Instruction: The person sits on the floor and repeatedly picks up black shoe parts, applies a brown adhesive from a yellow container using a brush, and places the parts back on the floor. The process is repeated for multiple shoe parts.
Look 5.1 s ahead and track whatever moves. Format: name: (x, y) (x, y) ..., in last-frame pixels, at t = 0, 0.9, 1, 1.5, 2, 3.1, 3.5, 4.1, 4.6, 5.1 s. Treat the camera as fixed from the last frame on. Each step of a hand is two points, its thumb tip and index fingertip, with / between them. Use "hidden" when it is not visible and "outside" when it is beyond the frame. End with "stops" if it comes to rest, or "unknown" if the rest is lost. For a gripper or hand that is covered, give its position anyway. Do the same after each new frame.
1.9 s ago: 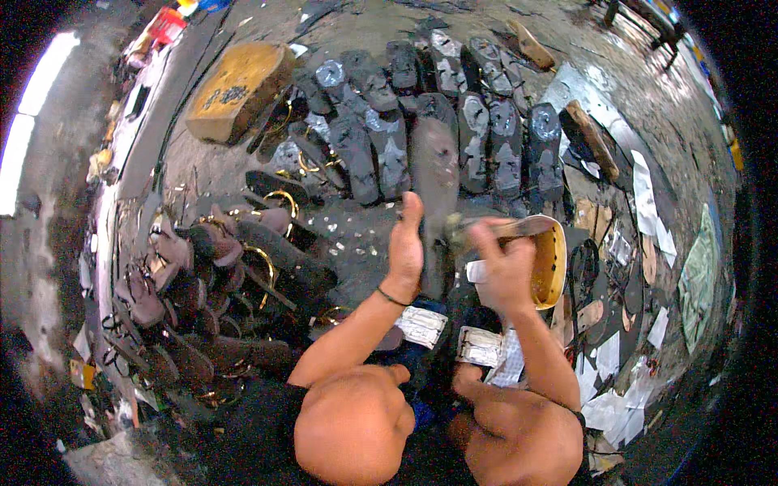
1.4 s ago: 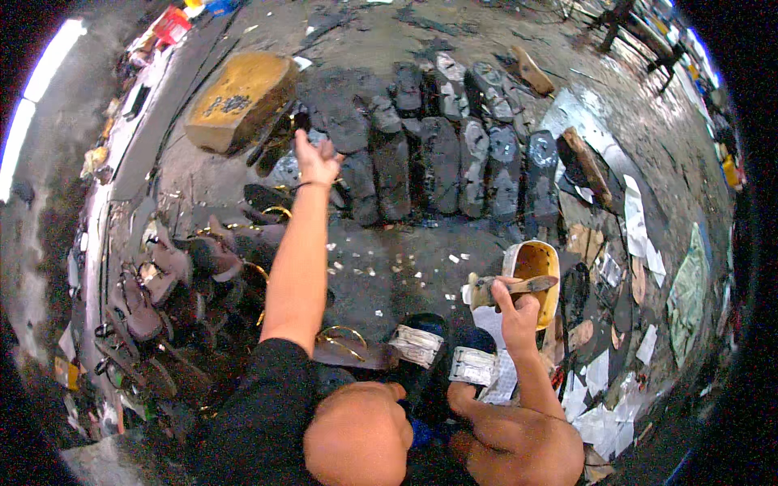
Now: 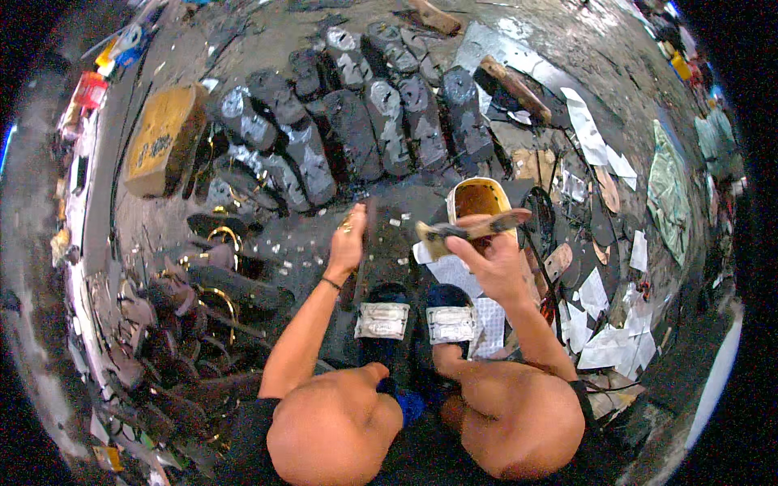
wooden-handled glue brush: (472, 227) (437, 215) (459, 205) (444, 208) (427, 224) (428, 221) (491, 225) (549, 243) (536, 247) (523, 262)
black sandal with gold strap: (360, 253) (382, 250) (380, 287) (366, 191) (353, 189) (390, 193) (325, 67) (351, 57) stops
black thong sandal: hidden hidden hidden hidden hidden hidden hidden hidden (127, 405) (323, 274)
black thong sandal: hidden hidden hidden hidden hidden hidden hidden hidden (147, 421) (347, 272)
left hand: (375, 218)/(376, 204) (360, 213)/(387, 214) (356, 240)/(388, 246) (331, 189)/(383, 193) (327, 181)/(375, 177) (361, 192)/(396, 199) (294, 103)/(317, 103) (186, 357)/(142, 335) (107, 406)/(90, 394) (331, 335)/(332, 309)
right hand: (463, 241)/(467, 229) (421, 218)/(415, 218) (456, 200)/(443, 200) (414, 221)/(422, 210) (415, 226)/(421, 216) (409, 231)/(414, 222) (476, 225)/(478, 222) (538, 249)/(549, 242) (522, 256)/(533, 249) (516, 271)/(530, 267)

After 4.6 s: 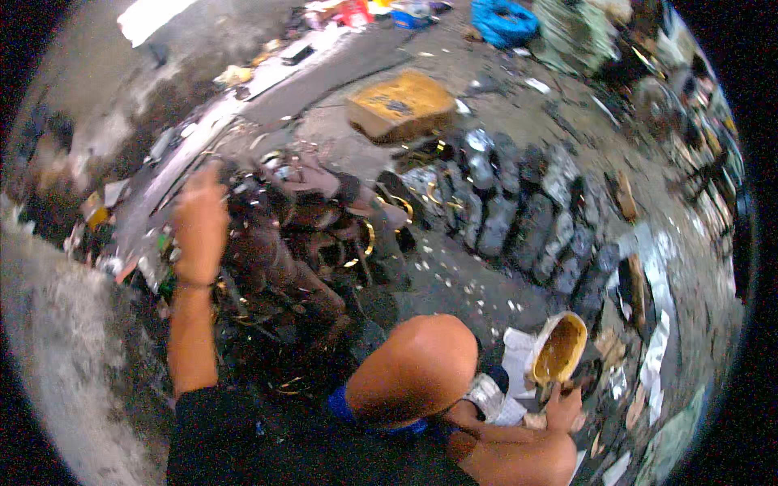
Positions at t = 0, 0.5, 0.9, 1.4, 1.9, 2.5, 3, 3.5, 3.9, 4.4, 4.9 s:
wooden-handled glue brush: (569, 386) (556, 388) (556, 400) (571, 298) (568, 280) (581, 311) (557, 290) (553, 292) (564, 309) (510, 341) (529, 333)
black thong sandal: (231, 207) (443, 286) (449, 292) (467, 253) (490, 320) (459, 318) (516, 254) (513, 251) (510, 252) (534, 285) (544, 279)
black thong sandal: (252, 231) (475, 294) stops
left hand: (214, 186)/(212, 163) (412, 327)/(430, 312) (454, 297)/(447, 283) (471, 231)/(485, 237) (504, 261)/(520, 278) (457, 286)/(475, 312) (505, 231)/(531, 258) (504, 229)/(528, 255) (497, 234)/(523, 261) (535, 262)/(536, 253) (526, 278)/(524, 280)
right hand: (557, 386)/(566, 388) (548, 390)/(557, 395) (540, 400)/(547, 399) (552, 293)/(562, 285) (546, 284)/(552, 283) (575, 304)/(569, 298) (542, 287)/(546, 289) (543, 290)/(547, 288) (543, 305)/(539, 306) (506, 326)/(497, 329) (517, 326)/(515, 323)

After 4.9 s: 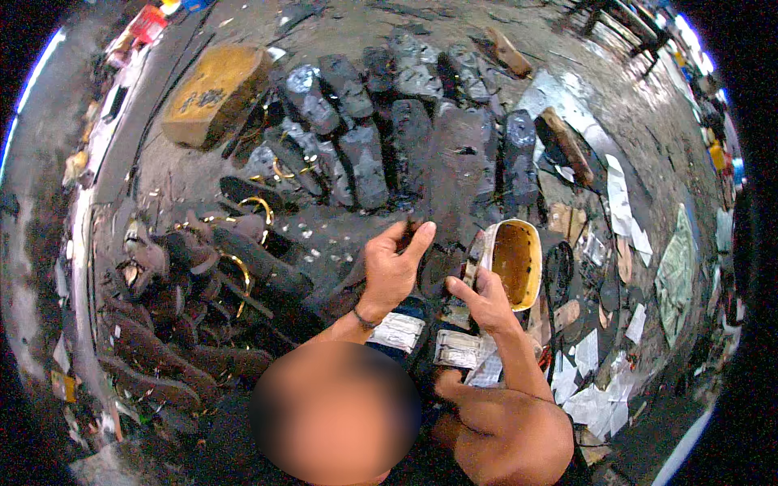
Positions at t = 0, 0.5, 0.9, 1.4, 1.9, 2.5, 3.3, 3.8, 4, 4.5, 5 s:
wooden-handled glue brush: (468, 277) (502, 265) (538, 259) (511, 250) (494, 230) (484, 240) (456, 253) (483, 249) (511, 259) (538, 291) (537, 297)
black thong sandal: (456, 200) (290, 166) (301, 161) stops
black thong sandal: (337, 289) (337, 289) (373, 263) (398, 263) (431, 277) (398, 298) (402, 201) (353, 171) (332, 159) stops
black thong sandal: hidden hidden hidden hidden hidden hidden hidden hidden hidden (128, 278) (366, 300)
left hand: (427, 226)/(427, 224) (282, 184)/(289, 191) (385, 294)/(378, 262) (386, 216)/(405, 219) (394, 227)/(426, 229) (354, 278)/(406, 294) (368, 189)/(417, 199) (317, 166)/(356, 167) (284, 207)/(292, 204) (137, 278)/(102, 262) (330, 323)/(324, 295)
right hand: (448, 279)/(445, 270) (498, 258)/(490, 261) (532, 265)/(538, 263) (495, 260)/(507, 247) (463, 243)/(471, 237) (492, 236)/(479, 232) (444, 252)/(450, 242) (460, 256)/(462, 250) (492, 261)/(498, 257) (530, 296)/(540, 292) (520, 307)/(535, 301)

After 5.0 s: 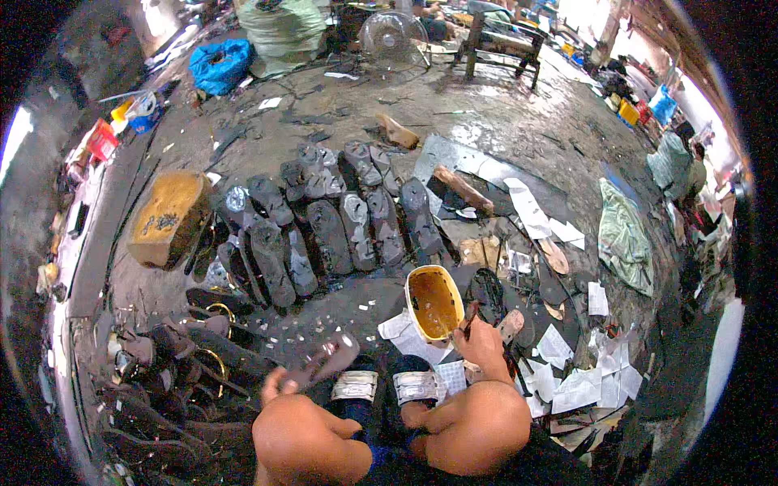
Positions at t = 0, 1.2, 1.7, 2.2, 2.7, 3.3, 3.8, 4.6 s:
wooden-handled glue brush: (467, 322) (374, 273) (396, 288) (381, 278) (389, 281) (460, 290) (465, 313) (476, 334)
black thong sandal: (316, 364) (350, 342) (326, 366) (322, 289) (315, 283) (304, 246) stops
black thong sandal: hidden hidden hidden hidden hidden hidden (141, 359) (289, 345)
left hand: (290, 386)/(282, 367) (314, 301)/(341, 298) (303, 335)/(341, 338) (299, 281)/(337, 286) (288, 276)/(328, 281) (293, 317)/(288, 313) (151, 360)/(141, 346) (326, 399)/(311, 372)
right hand: (453, 336)/(467, 326) (351, 298)/(356, 291) (386, 287)/(379, 286) (353, 299)/(356, 292) (365, 294)/(370, 291) (445, 300)/(455, 295) (456, 322)/(467, 316) (461, 348)/(474, 344)

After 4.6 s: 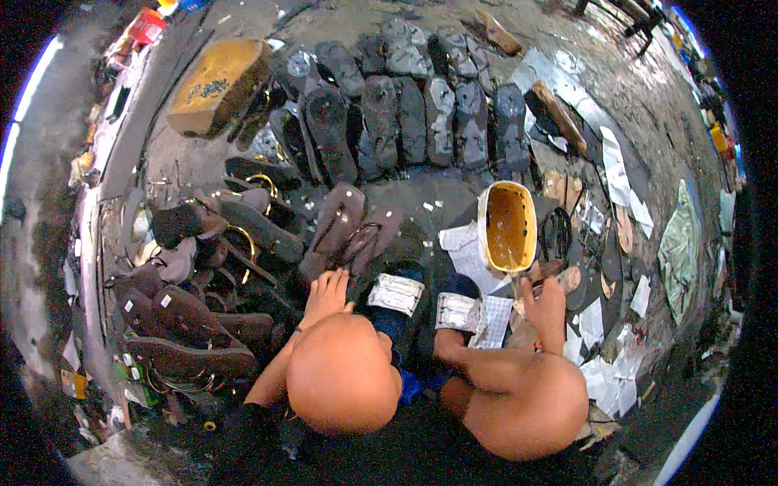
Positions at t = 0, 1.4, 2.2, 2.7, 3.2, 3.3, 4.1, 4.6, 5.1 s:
wooden-handled glue brush: (539, 276) (481, 179) (462, 184) (461, 185) (511, 212) (513, 215) (524, 271) (445, 156) (468, 187)
black thong sandal: (332, 231) (434, 235) (398, 147) (404, 141) (434, 121) (444, 104) (461, 104) stops
black thong sandal: (370, 245) (370, 245) (370, 245) (370, 245) (370, 245) (370, 245) (336, 210) (427, 187) (453, 200)
left hand: (359, 301)/(349, 267) (392, 177)/(419, 178) (358, 149)/(406, 154) (354, 146)/(406, 155) (399, 123)/(428, 131) (394, 123)/(405, 127) (361, 234)/(341, 198) (371, 172)/(398, 170) (385, 179)/(407, 180)
right hand: (520, 285)/(532, 285) (456, 186)/(461, 180) (438, 194)/(446, 185) (441, 192)/(446, 185) (492, 210)/(491, 204) (498, 213)/(498, 209) (504, 283)/(509, 278) (431, 164)/(441, 151) (447, 191)/(455, 186)

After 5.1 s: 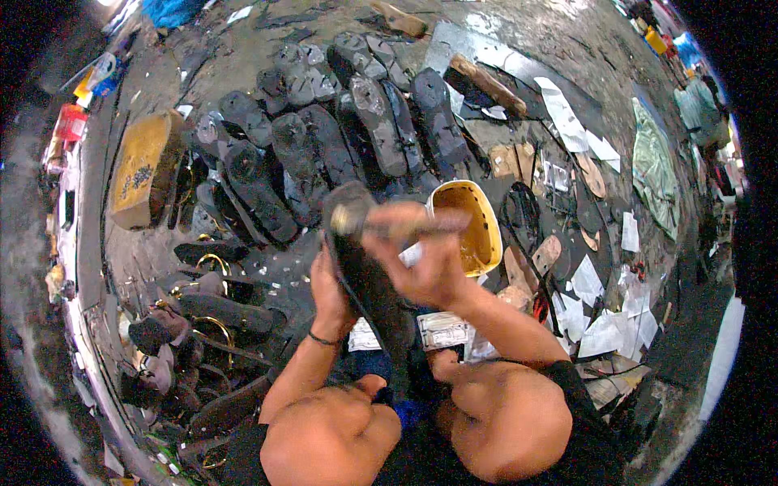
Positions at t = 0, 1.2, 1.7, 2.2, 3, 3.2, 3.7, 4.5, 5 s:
wooden-handled glue brush: (399, 224) (386, 227) (415, 204) (421, 226) (499, 216) (517, 270) (436, 216) (402, 221) (428, 206)
black thong sandal: (368, 273) (323, 210) (319, 208) (359, 167) (417, 115) stops
black thong sandal: hidden hidden hidden hidden (345, 299) (353, 296) (353, 271) (373, 279) (345, 312)
left hand: (317, 235)/(341, 224) (282, 210)/(342, 199) (276, 213)/(330, 197) (332, 241)/(333, 225) (329, 295)/(325, 274) (355, 325)/(345, 309) (391, 277)/(381, 243) (325, 232)/(360, 221) (310, 298)/(354, 297)
right hand: (377, 237)/(384, 227) (365, 238)/(367, 226) (377, 228)/(383, 218) (406, 231)/(406, 230) (483, 231)/(492, 224) (502, 283)/(513, 272) (418, 230)/(423, 213) (378, 237)/(388, 226) (429, 200)/(422, 196)

